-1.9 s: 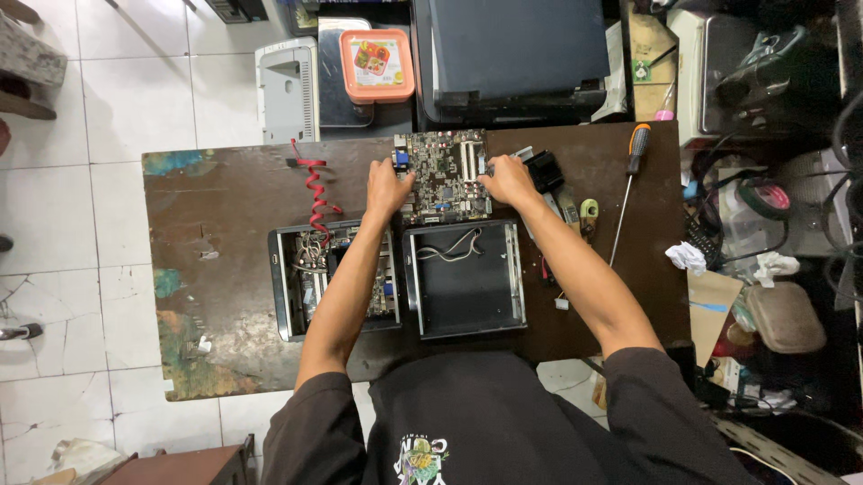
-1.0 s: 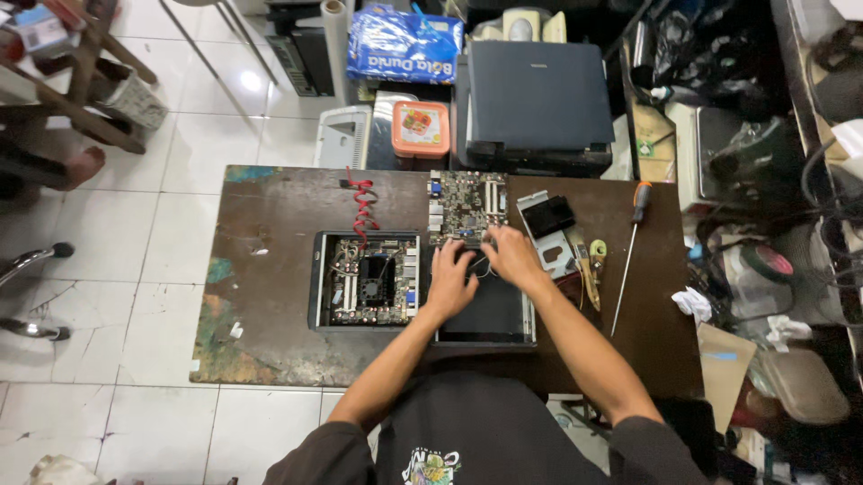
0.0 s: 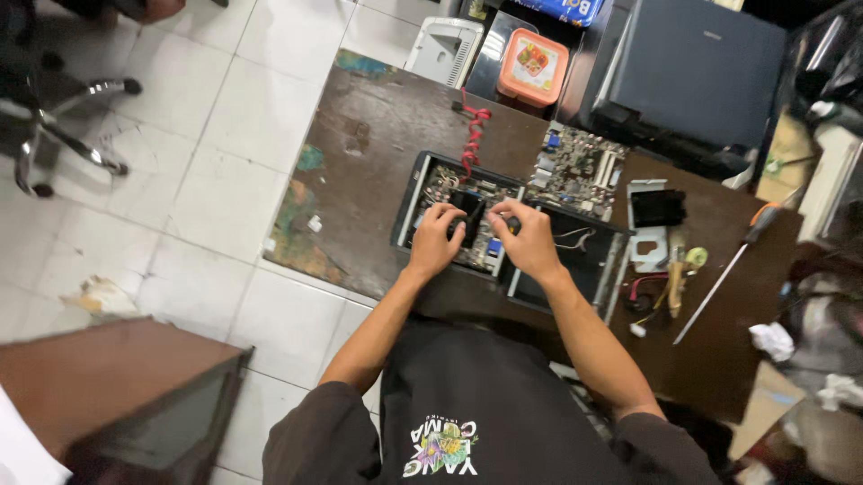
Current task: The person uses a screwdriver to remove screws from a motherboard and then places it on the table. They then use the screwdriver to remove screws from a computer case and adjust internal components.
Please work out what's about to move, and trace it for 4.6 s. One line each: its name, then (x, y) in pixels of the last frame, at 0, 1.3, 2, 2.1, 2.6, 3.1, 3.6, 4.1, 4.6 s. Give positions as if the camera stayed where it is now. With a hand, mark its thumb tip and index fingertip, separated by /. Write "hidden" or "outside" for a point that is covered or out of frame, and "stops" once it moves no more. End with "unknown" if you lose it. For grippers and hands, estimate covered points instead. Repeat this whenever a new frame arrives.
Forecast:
coiled red SATA cable: (473, 137) (474, 145) (471, 140) (478, 138) (504, 140) (638, 214) (712, 273) (702, 265) (659, 267)
yellow and black screwdriver: (512, 225) hidden (465, 189) (468, 189) (492, 192) (588, 285) (673, 352) (722, 287) (597, 228)
left hand: (461, 226)/(465, 216) (442, 189)/(437, 180) (446, 193)/(453, 173) (444, 191)/(451, 166) (466, 173)/(474, 155) (632, 220)/(645, 205) (698, 304)/(713, 286) (657, 281)/(667, 268) (561, 253)/(569, 253)
right hand: (489, 217)/(489, 211) (454, 185)/(458, 185) (458, 184)/(459, 185) (456, 182)/(459, 184) (477, 176)/(484, 182) (627, 251)/(606, 253) (695, 294)/(686, 297) (707, 263)/(719, 268) (579, 212)/(590, 206)

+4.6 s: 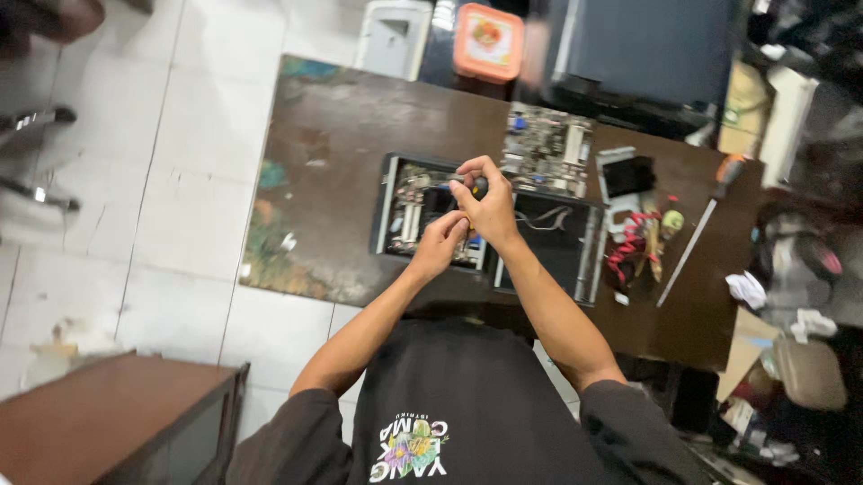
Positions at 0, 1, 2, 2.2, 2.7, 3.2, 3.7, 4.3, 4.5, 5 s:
yellow and black screwdriver: (477, 190) (373, 199) (357, 201) stops
left hand: (468, 222)/(476, 217) (352, 220)/(340, 196) (348, 195)/(335, 185) (337, 188)/(331, 180) (341, 181)/(333, 183) (341, 179)/(336, 181) (347, 200)/(335, 177) (335, 199)/(335, 178) stops
right hand: (454, 184)/(461, 173) (355, 203)/(360, 192) (338, 205)/(358, 200) (336, 204)/(359, 200) (341, 204)/(360, 202) stops

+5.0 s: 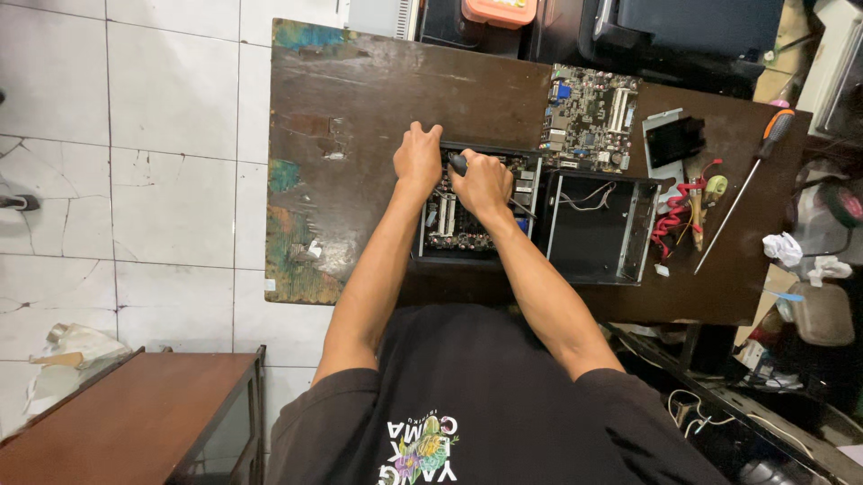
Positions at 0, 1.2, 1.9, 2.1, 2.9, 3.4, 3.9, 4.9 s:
yellow and black screwdriver: (458, 164) (461, 165) (472, 173) (506, 156) (551, 170) (546, 187) stops
right hand: (451, 168)/(460, 169) (454, 167)/(463, 164) (457, 180)/(462, 165) (479, 155)/(494, 138) (535, 152)/(547, 136) (455, 166)/(459, 166) (450, 169)/(458, 183) (461, 196)/(465, 196)

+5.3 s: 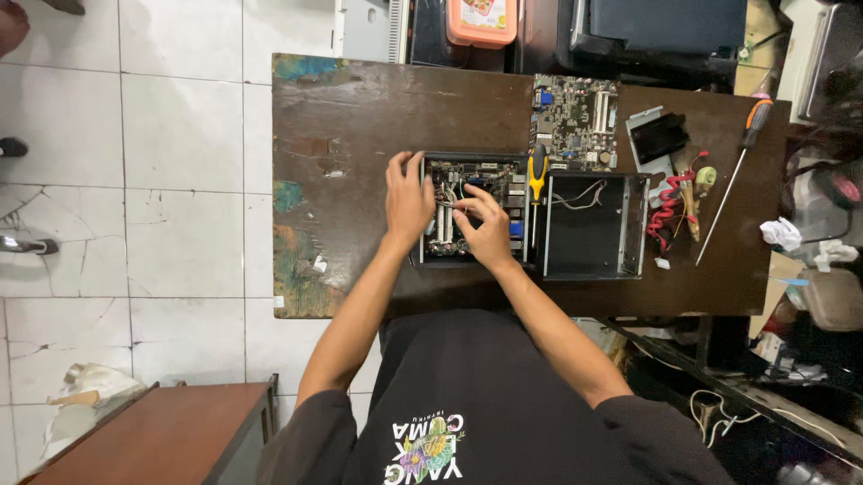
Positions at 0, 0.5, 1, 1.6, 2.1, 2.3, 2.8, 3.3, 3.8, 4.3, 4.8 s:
bundle of thin white connector wires: (452, 195) (463, 200) (467, 183) (457, 187) (450, 179) (448, 181) (451, 201) (443, 216) (450, 197) (440, 194) (443, 182)
left hand: (425, 178)/(423, 154) (456, 213)/(452, 195) (462, 214)/(453, 174) (428, 172)/(428, 158) (407, 181)/(406, 161) (409, 179)/(411, 162) (409, 180)/(413, 161) (417, 181)/(419, 161) (444, 205)/(439, 200) (442, 200)/(429, 170) (436, 187)/(426, 156)
right hand: (456, 212)/(457, 205) (460, 212)/(468, 204) (464, 186)/(473, 179) (443, 221)/(439, 213) (435, 203)/(432, 195) (444, 194)/(443, 181) (453, 209)/(450, 201) (440, 237)/(436, 231) (459, 206)/(455, 201) (450, 190)/(447, 187) (454, 179)/(453, 178)

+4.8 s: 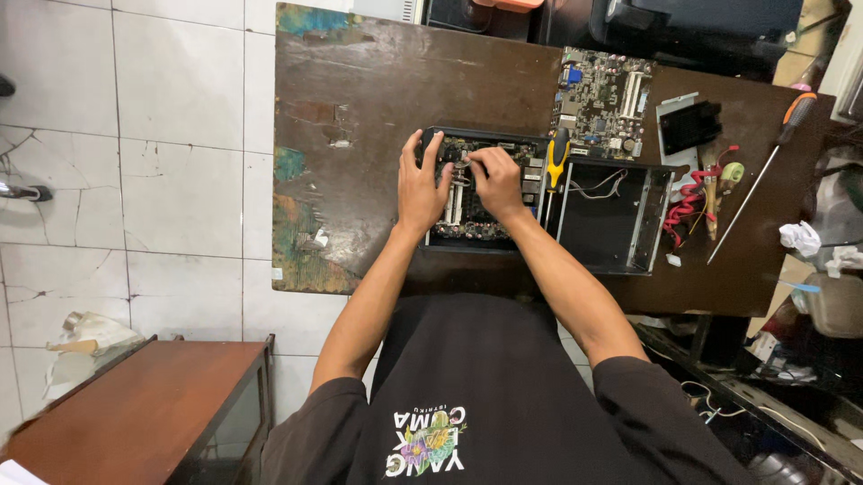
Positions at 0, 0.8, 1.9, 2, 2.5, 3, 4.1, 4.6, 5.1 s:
bundle of thin white connector wires: (457, 163) (445, 187) (410, 189) (410, 189) (413, 196) (467, 164) stops
left hand: (448, 166)/(440, 133) (430, 172)/(431, 167) (404, 172)/(406, 163) (402, 173)/(402, 164) (393, 180)/(394, 169) (403, 193)/(377, 173) (503, 190)/(507, 171) (509, 193)/(510, 166) (513, 195)/(510, 163)
right hand: (468, 158)/(467, 158) (477, 166)/(484, 147) (433, 198)/(430, 179) (435, 196)/(431, 183) (415, 219)/(415, 199) (445, 233)/(434, 196) (546, 168)/(574, 139) (519, 168)/(517, 166) (517, 161)/(522, 165)

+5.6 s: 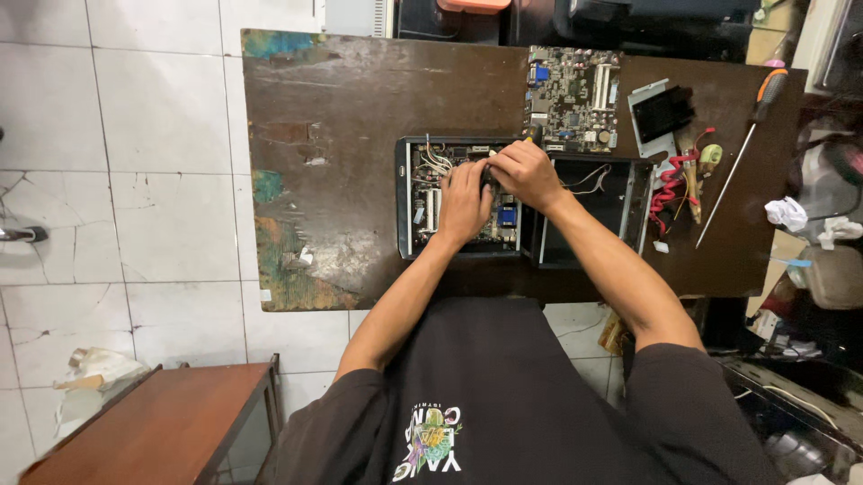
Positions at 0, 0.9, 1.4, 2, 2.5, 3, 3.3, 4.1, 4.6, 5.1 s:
yellow and black screwdriver: (533, 140) (533, 140) (533, 140) (531, 160) (531, 159) (532, 160) (560, 131) (533, 138) stops
left hand: (487, 189)/(484, 159) (460, 197)/(463, 188) (457, 260)/(453, 254) (475, 209)/(477, 176) (478, 218)/(480, 198) (478, 225)/(480, 201) (478, 238)/(483, 205) stops
right hand: (489, 162)/(491, 163) (470, 199)/(463, 192) (525, 185)/(524, 179) (516, 161)/(528, 131) (516, 149)/(521, 126) (539, 136)/(557, 110) (580, 117)/(595, 93) (537, 139)/(552, 119) stops

